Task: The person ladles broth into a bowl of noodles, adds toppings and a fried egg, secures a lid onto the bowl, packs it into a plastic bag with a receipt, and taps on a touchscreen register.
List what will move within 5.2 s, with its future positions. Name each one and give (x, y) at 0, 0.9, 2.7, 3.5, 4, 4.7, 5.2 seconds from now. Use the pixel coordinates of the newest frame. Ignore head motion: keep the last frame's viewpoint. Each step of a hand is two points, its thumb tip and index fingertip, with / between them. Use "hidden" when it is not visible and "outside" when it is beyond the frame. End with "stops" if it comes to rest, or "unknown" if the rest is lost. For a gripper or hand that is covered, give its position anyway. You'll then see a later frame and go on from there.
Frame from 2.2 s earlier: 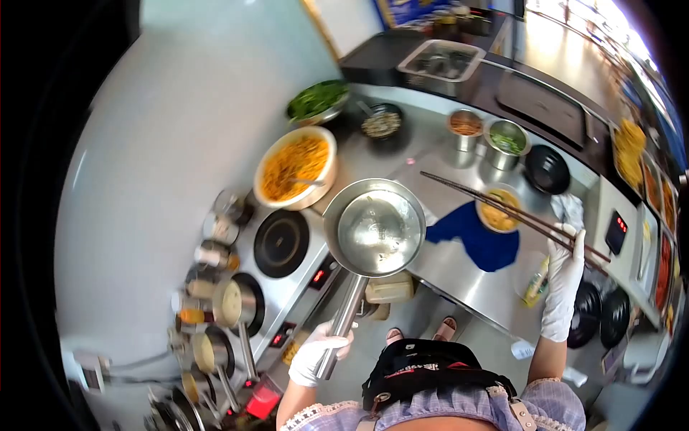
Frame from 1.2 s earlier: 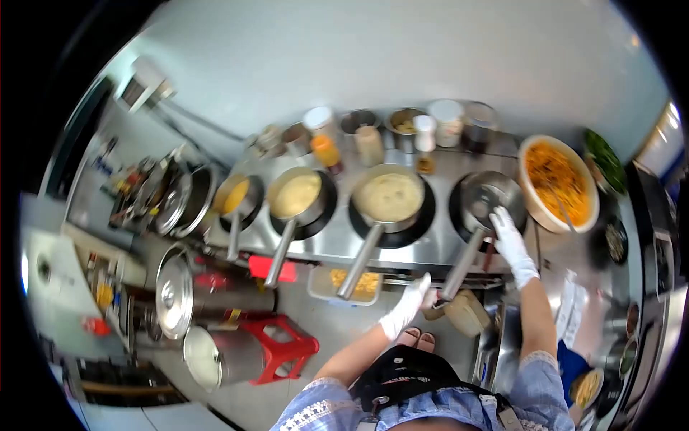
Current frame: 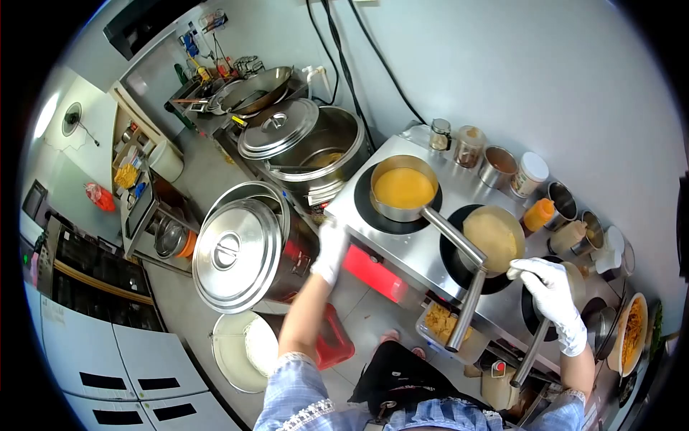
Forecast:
long steel ladle: (321, 165) (314, 147) hidden hidden hidden hidden hidden
left hand: (344, 221)/(348, 221) (310, 160)/(307, 163) (529, 341)/(531, 330) (579, 400)/(579, 389) (576, 402)/(575, 394) (574, 392)/(573, 384) (540, 373)/(542, 367)
right hand: (522, 277)/(515, 265) (310, 160)/(306, 163) unknown

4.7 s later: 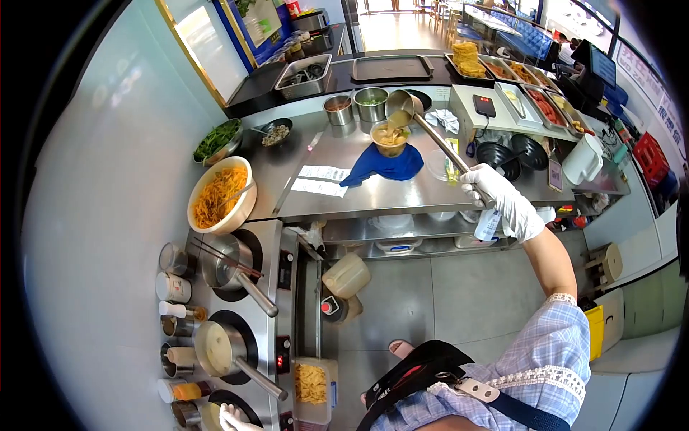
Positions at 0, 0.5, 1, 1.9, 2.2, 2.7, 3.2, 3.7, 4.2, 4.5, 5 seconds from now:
long steel ladle: (401, 109) (288, 153) outside outside hidden hidden hidden hidden hidden hidden hidden
left hand: (223, 413)/(223, 405) outside outside outside outside (280, 401)/(277, 393) (351, 218)/(350, 213) (359, 150)/(355, 152) (369, 147)/(371, 136) (362, 141)/(361, 134) (315, 177)/(303, 182)
right hand: (461, 180)/(464, 181) (466, 236)/(453, 234) outside outside outside (346, 337)/(345, 342) (412, 229)/(409, 233) (422, 142)/(422, 144) (379, 101)/(380, 99) (376, 90)/(376, 90) (378, 89)/(376, 89)

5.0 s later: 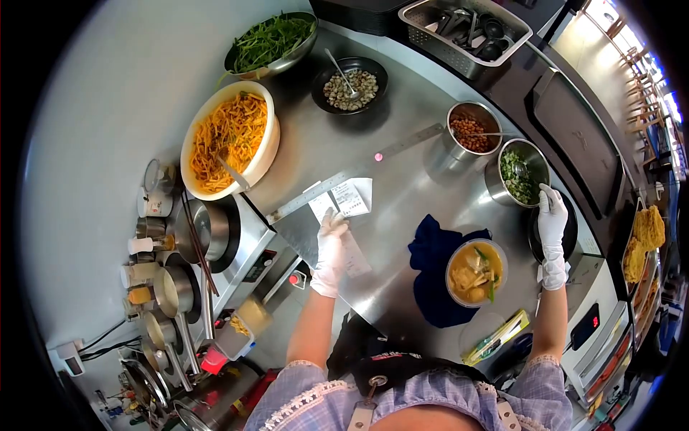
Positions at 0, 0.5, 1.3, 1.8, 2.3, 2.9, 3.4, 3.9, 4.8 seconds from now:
steel pot of chopped scallions: (519, 173) (518, 173) (517, 174) (518, 173) (523, 174) (513, 183) (512, 191) stops
metal scallion spoon: (524, 172) hidden hidden hidden hidden (523, 203) (536, 219) (508, 277) (533, 206)
left hand: (342, 227)/(329, 209) (359, 245)/(351, 235) (352, 248)/(348, 241) (458, 200)/(457, 193) (506, 183)/(494, 174) (494, 189)/(488, 185) (494, 193)/(487, 188) (471, 190)/(466, 184) (448, 142)/(446, 142)
right hand: (543, 191)/(543, 186) (542, 189)/(541, 183) (535, 191)/(534, 186) (535, 191)/(533, 186) (535, 188)/(531, 184) (547, 206)/(538, 204) (564, 234)/(555, 230) (529, 312)/(526, 305) (548, 211)/(541, 208)

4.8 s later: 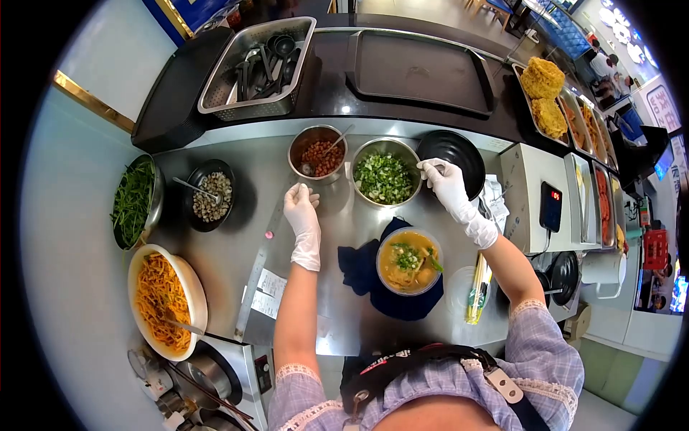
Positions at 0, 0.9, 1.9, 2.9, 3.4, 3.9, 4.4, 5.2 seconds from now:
steel cup of peanuts: (318, 154) (309, 188) (325, 222) (315, 147) stops
black bowl of snail meat: (211, 196) (211, 196) (211, 196) (211, 196) (243, 224) (299, 256) (313, 257) (322, 258)
metal scallion spoon: (412, 169) (427, 169) stops
metal peanut spoon: (333, 145) (305, 185) (407, 245) (332, 133) stops
metal snail meat spoon: (196, 189) (196, 189) (196, 189) (196, 189) (196, 189) (319, 253) (350, 240) (367, 241)
left hand: (302, 185)/(303, 184) (292, 214)/(276, 191) (311, 248)/(293, 227) (251, 199)/(255, 201) (230, 263)/(228, 250) (274, 289)/(273, 272) (289, 291)/(291, 278) (296, 290)/(297, 278)
right hand: (425, 165)/(418, 168) (341, 184)/(334, 177) (459, 247)/(451, 248) (305, 180)/(300, 164) (251, 191)/(262, 165) (333, 267)/(322, 257) (372, 249)/(365, 248) (396, 236)/(391, 241)

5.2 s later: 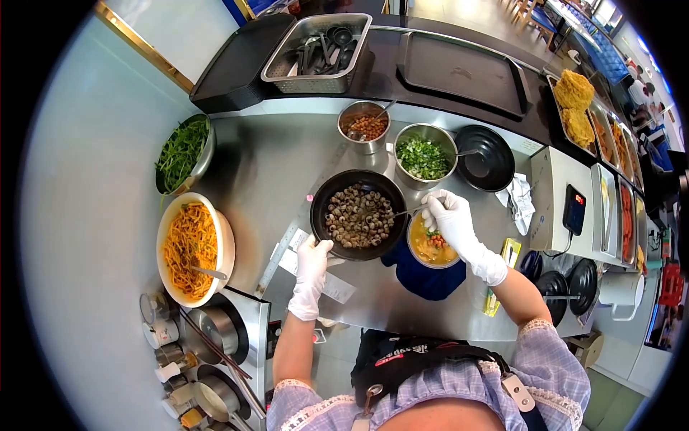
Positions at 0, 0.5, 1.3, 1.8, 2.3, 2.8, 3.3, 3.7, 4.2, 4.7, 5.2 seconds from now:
black bowl of snail meat: (358, 215) (361, 212) (340, 203) (304, 162) (289, 136) stops
metal snail meat spoon: (401, 213) (402, 212) (446, 217) hidden hidden hidden hidden hidden hidden hidden (311, 135)
metal tongs: hidden hidden hidden hidden (623, 230) (627, 221) (622, 221) (636, 230) (632, 220) (621, 243) (510, 293)
fried egg: hidden hidden hidden hidden (604, 189) (604, 189) (604, 189) (610, 191) (610, 185) (599, 177) (484, 211)
left hand: (329, 242)/(332, 232) (333, 239)/(337, 231) (314, 233)/(316, 221) (287, 198)/(286, 190) (260, 193)/(280, 175) (312, 241)/(303, 232) (382, 267)/(372, 257) (386, 274)/(374, 261) (372, 307)/(360, 291) (336, 323)/(335, 314) (311, 276)/(300, 268)
right hand: (429, 198)/(424, 203) (439, 192)/(434, 197) (482, 250)/(474, 244) (397, 221)/(398, 206) (578, 302)/(577, 297) (612, 228)/(624, 230) (605, 228)/(607, 231) (624, 233)/(618, 238) (619, 231)/(615, 234) (617, 258)/(610, 260) (535, 305)/(524, 295)

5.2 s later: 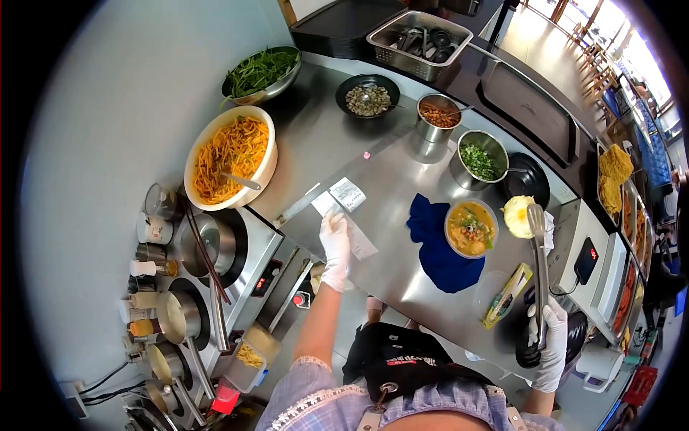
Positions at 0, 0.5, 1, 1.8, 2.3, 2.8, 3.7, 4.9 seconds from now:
metal tongs: (539, 269) (510, 269) (506, 268) (510, 274) (496, 272) (546, 294) (612, 285) (612, 285)
fried egg: (520, 217) (497, 217) (492, 217) (495, 224) (469, 225) stops
long paper receipt: (347, 228) (338, 217) (337, 217) (348, 232) (346, 228) (358, 232) (353, 230) (353, 230)
left hand: (343, 221)/(334, 211) (354, 211)/(344, 208) (355, 211)/(347, 211) (350, 212)/(343, 212) (343, 214)/(332, 207) (384, 212)/(376, 204) (478, 302)/(478, 296) (486, 283)/(481, 275)
right hand: (547, 305)/(537, 297) (523, 305)/(513, 299) (517, 303)/(510, 293) (513, 311)/(511, 294) (497, 308)/(501, 292) (537, 331)/(540, 318) (586, 298)/(585, 295) (506, 292)/(525, 293)

